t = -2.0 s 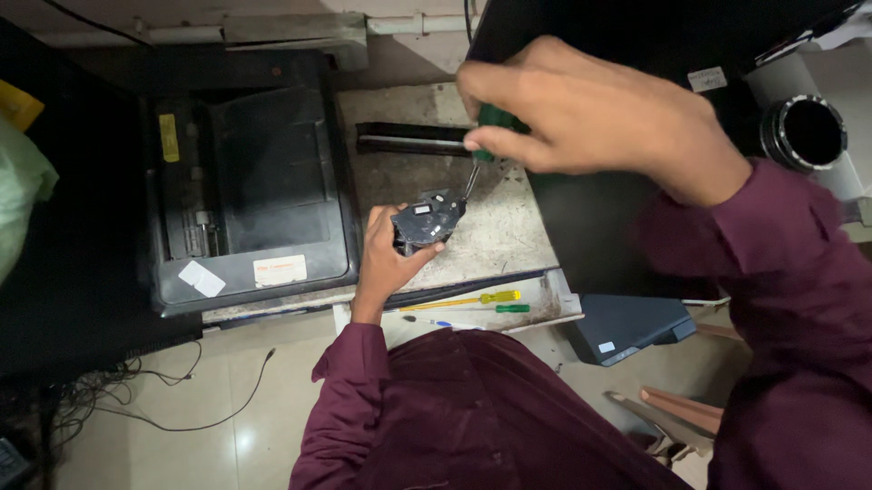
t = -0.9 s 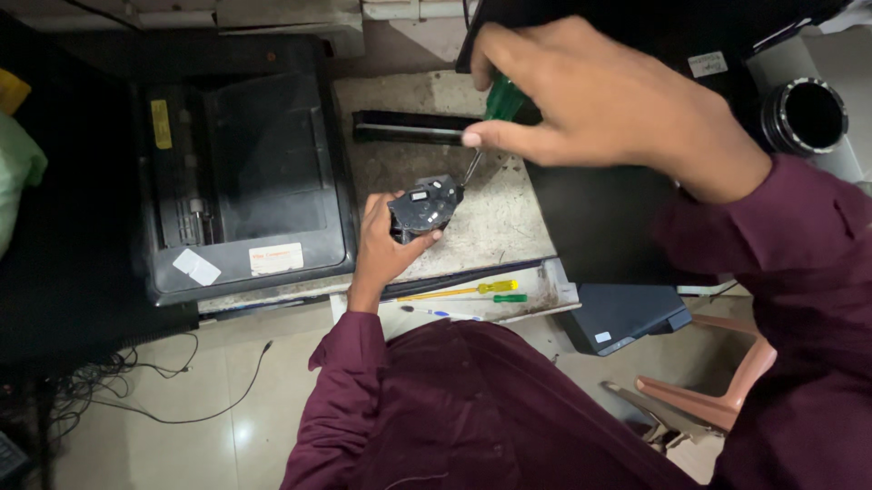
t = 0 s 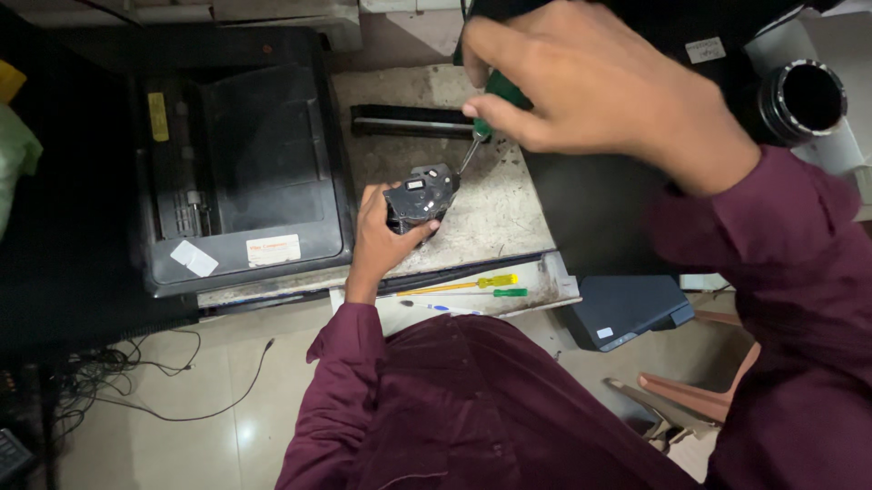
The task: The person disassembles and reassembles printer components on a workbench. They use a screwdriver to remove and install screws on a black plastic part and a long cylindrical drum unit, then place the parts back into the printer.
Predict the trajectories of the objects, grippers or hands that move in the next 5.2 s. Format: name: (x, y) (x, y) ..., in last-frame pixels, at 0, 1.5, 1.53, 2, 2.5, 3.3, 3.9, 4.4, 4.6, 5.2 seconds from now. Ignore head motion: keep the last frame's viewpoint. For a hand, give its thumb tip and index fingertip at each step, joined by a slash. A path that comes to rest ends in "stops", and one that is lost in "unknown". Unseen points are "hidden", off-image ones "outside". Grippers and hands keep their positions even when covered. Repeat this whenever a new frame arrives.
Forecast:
large green-handled screwdriver: (484, 127) (485, 121) (485, 121) (493, 101) (491, 117) (482, 123) (491, 123) (492, 119) (495, 114) (602, 104)
right hand: (477, 110)/(489, 66) (479, 104)/(493, 49) (479, 103)/(497, 49) (483, 116)/(489, 49) (501, 114)/(496, 50) (478, 113)/(491, 61) (490, 120)/(500, 52) (501, 110)/(515, 57) (507, 105)/(520, 49) (639, 93)/(674, 59)

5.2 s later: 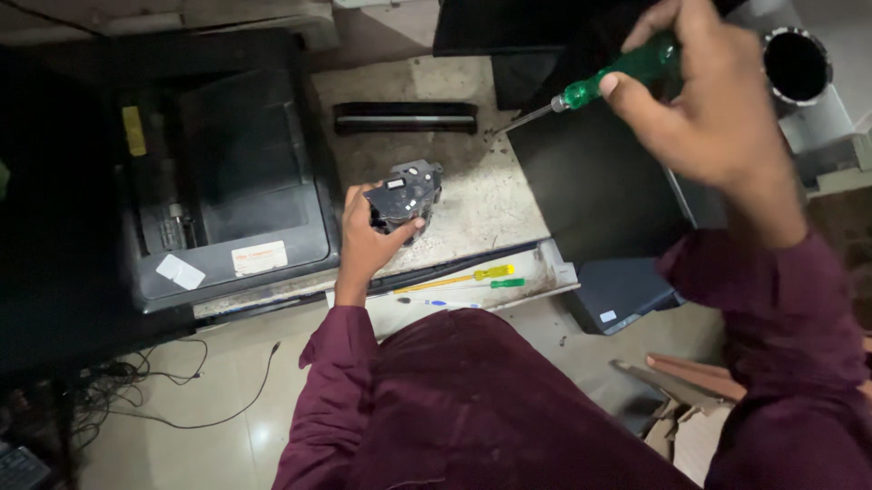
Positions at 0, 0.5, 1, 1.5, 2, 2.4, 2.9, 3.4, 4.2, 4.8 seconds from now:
large green-handled screwdriver: (578, 94) (528, 132) (521, 149) (524, 157) (554, 143) (484, 157) (463, 155) (457, 154) (659, 79) (637, 106)
black plastic toner cartridge: (403, 195) (403, 194) (403, 194) (403, 195) (404, 195) (405, 195) (404, 197) (405, 196) (443, 241) (447, 243)
left hand: (421, 224)/(388, 191) (422, 221)/(387, 189) (421, 221)/(389, 191) (421, 223)/(386, 191) (421, 223)/(384, 193) (420, 224)/(383, 190) (420, 223)/(384, 190) (422, 223)/(385, 191) (435, 262)/(413, 237) (436, 264)/(415, 241)
right hand: (615, 80)/(649, 42) (541, 133)/(555, 124) (523, 155)/(536, 145) (527, 165)/(540, 155) (586, 161)/(605, 152) (518, 139)/(543, 118) (493, 134)/(512, 111) (487, 132)/(505, 109) (767, 85)/(719, 85) (728, 107)/(705, 94)

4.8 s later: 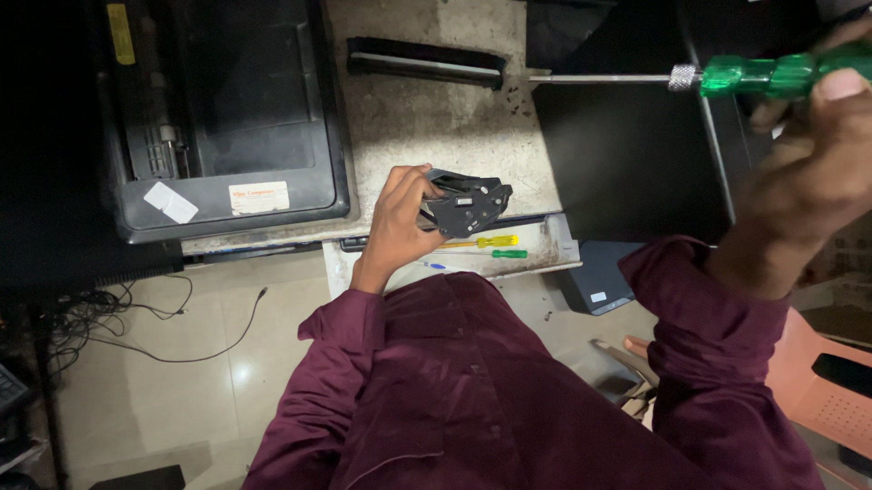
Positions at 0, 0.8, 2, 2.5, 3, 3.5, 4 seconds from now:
large green-handled screwdriver: (722, 75) (530, 117) (440, 89) (439, 86) (434, 99) (441, 99) (440, 107)
black plastic toner cartridge: (466, 206) (431, 148) stops
left hand: (451, 226)/(433, 199) (442, 184)/(408, 138) stops
right hand: (837, 90)/(810, 70) (573, 94)/(608, 74) (424, 63)/(424, 15) (429, 73)/(440, 28) (407, 82)/(459, 28) (439, 90)/(436, 43) (425, 97)/(460, 24)

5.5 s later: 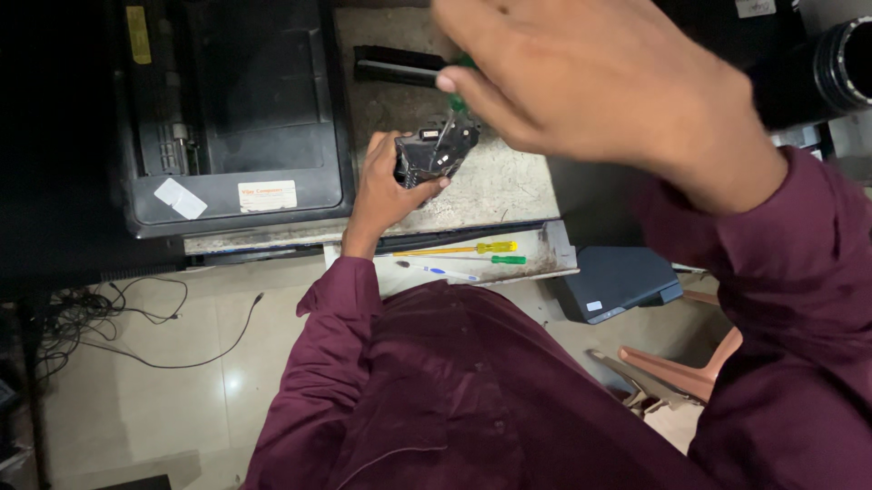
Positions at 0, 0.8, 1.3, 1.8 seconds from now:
right hand: (464, 88)/(478, 36) (482, 89)/(452, 15) (459, 77)/outside unknown

